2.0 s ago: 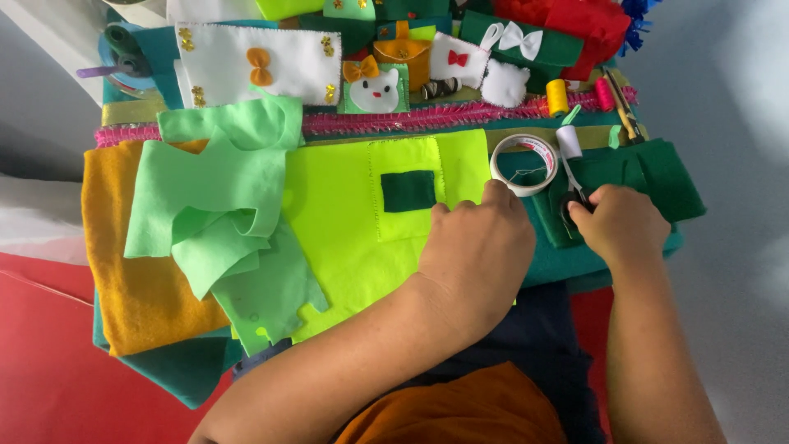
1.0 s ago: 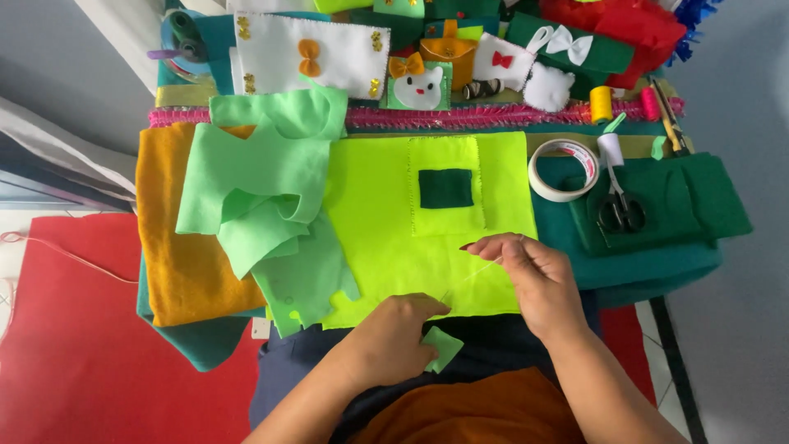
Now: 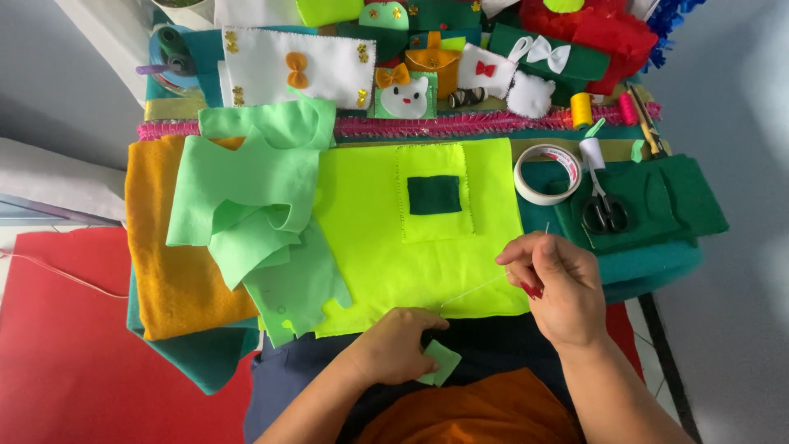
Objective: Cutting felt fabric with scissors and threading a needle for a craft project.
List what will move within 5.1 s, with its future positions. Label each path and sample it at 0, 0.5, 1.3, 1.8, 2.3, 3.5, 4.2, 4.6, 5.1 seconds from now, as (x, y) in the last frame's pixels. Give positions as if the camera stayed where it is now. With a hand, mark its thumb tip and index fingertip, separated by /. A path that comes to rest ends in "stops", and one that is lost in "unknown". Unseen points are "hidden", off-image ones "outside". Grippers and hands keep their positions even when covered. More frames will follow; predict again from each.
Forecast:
white tape roll: (547, 174) (547, 174) (547, 170) (468, 174) (459, 182) stops
small light green felt square: (439, 361) (438, 354) (437, 194) stops
sewing needle: (546, 232) (513, 221) (476, 209) hidden hidden (452, 264) (478, 280) (482, 277) (488, 272)
white thread: (473, 290) (513, 266) hidden hidden hidden (468, 267) (486, 271) (482, 249) (490, 261)
left hand: (433, 366)/(445, 325) (433, 362)/(445, 325) (432, 204)/(418, 158) (436, 205)/(422, 193) (464, 235)/(408, 176) (462, 272)/(478, 277) (482, 287)/(492, 292) (477, 287)/(462, 254) (481, 256)/(514, 278)
right hand: (545, 249)/(503, 265) (549, 218)/(522, 229) (549, 185)/(548, 186) (469, 203)/(466, 197) (486, 208)/(475, 197) (492, 260)/(478, 261) (493, 257)/(486, 256) (493, 258)/(486, 254) (495, 272)/(492, 263)

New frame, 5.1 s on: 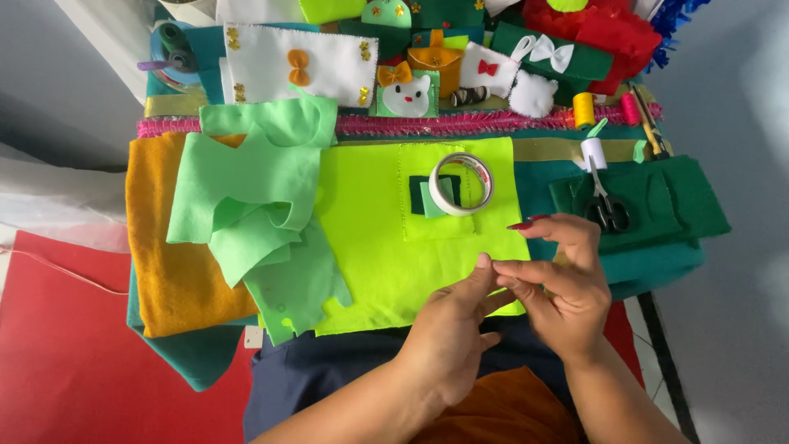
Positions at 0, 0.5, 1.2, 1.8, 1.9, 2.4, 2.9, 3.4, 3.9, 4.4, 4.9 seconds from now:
sewing needle: (493, 274) (500, 269) (504, 269) (502, 263) (501, 262) (500, 256) stops
white thread: (496, 263) (511, 277) (514, 275) (514, 267) (514, 266) (514, 259) stops
left hand: (486, 258)/(519, 280) (496, 259)/(518, 262) (500, 260)/(522, 262) (496, 254)/(515, 260) (498, 256)/(518, 262) (497, 253)/(512, 247) (501, 254)/(513, 244) (490, 251)/(507, 247) (490, 250)/(511, 249) (491, 252)/(510, 251) (488, 253)/(505, 241)
right hand: (500, 274)/(497, 264) (505, 286)/(525, 269) (517, 277)/(518, 273) (539, 292)/(530, 285) (536, 287)/(521, 280) (518, 265)/(518, 259) (513, 264)/(513, 263) (524, 259)/(520, 258) (517, 263)/(517, 257) (517, 260)/(515, 257) (505, 260)/(508, 255)

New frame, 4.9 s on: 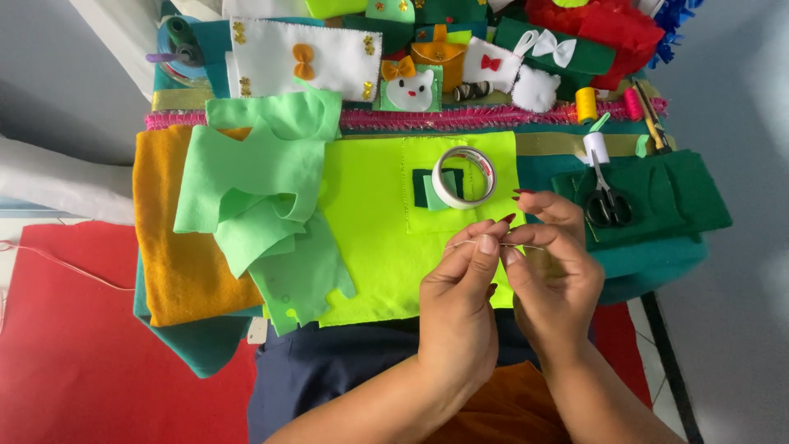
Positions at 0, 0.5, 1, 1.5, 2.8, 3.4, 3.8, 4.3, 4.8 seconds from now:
sewing needle: (497, 243) (492, 237) (489, 232) (482, 228) (476, 222) (465, 217) stops
white thread: (518, 244) (511, 238) (516, 236) (517, 230) (500, 223) (485, 223) (482, 227) stops
left hand: (487, 242)/(505, 230) (492, 238)/(502, 222) (491, 233)/(504, 219) (480, 230)/(495, 219) (466, 223)/(481, 215) (440, 210)/(460, 194) stops
right hand: (504, 248)/(507, 243) (500, 242)/(501, 241) (501, 235)/(501, 237) (506, 231)/(507, 231) (516, 222)/(512, 225) (507, 232)/(503, 218) (509, 233)/(488, 210) (533, 221)/(496, 203) (518, 230)/(489, 224)

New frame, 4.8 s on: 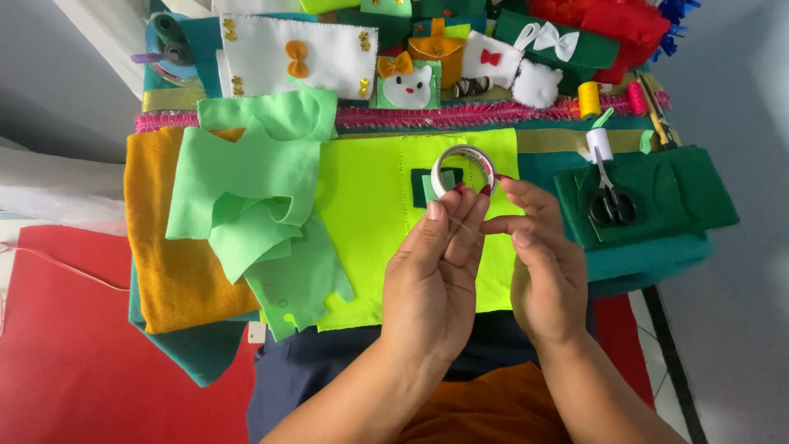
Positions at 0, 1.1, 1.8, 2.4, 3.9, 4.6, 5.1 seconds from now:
sewing needle: (462, 224) (451, 223) (417, 249) hidden hidden hidden (472, 245)
white thread: (477, 232) (478, 230) (529, 219) (498, 250) (427, 209) (445, 205) (456, 207)
left hand: (437, 211)/(458, 200) (419, 211)/(440, 197) (387, 249)/(408, 242) (456, 266)/(467, 213) (412, 204)/(429, 225) (439, 207)/(450, 219) (454, 211)/(462, 218)
right hand: (519, 237)/(489, 230) (493, 240)/(491, 243) (620, 207)/(613, 209) (507, 258)/(507, 246) (443, 226)/(434, 206) (453, 223)/(448, 204) (464, 207)/(459, 204)

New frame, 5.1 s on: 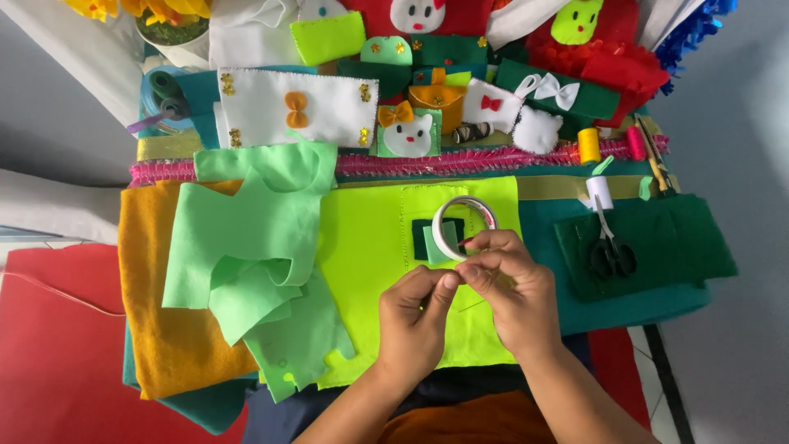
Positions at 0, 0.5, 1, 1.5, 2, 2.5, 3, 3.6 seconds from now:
white thread: (457, 271) (469, 263) (451, 266) (448, 268) (460, 268) (460, 268) (468, 270) (499, 257)
left hand: (456, 278)/(463, 283) (451, 278)/(467, 281) (453, 278)/(461, 284) (455, 279)/(456, 301) (459, 279)/(469, 273) (461, 280)/(471, 278) (470, 275)/(482, 269) (494, 268)/(502, 256)
right hand: (465, 272)/(460, 267) (484, 247)/(471, 244) (451, 277)/(442, 264) (451, 278)/(446, 270) (464, 272)/(458, 263) (464, 274)/(459, 267) (471, 281)/(469, 262) (507, 258)/(502, 252)

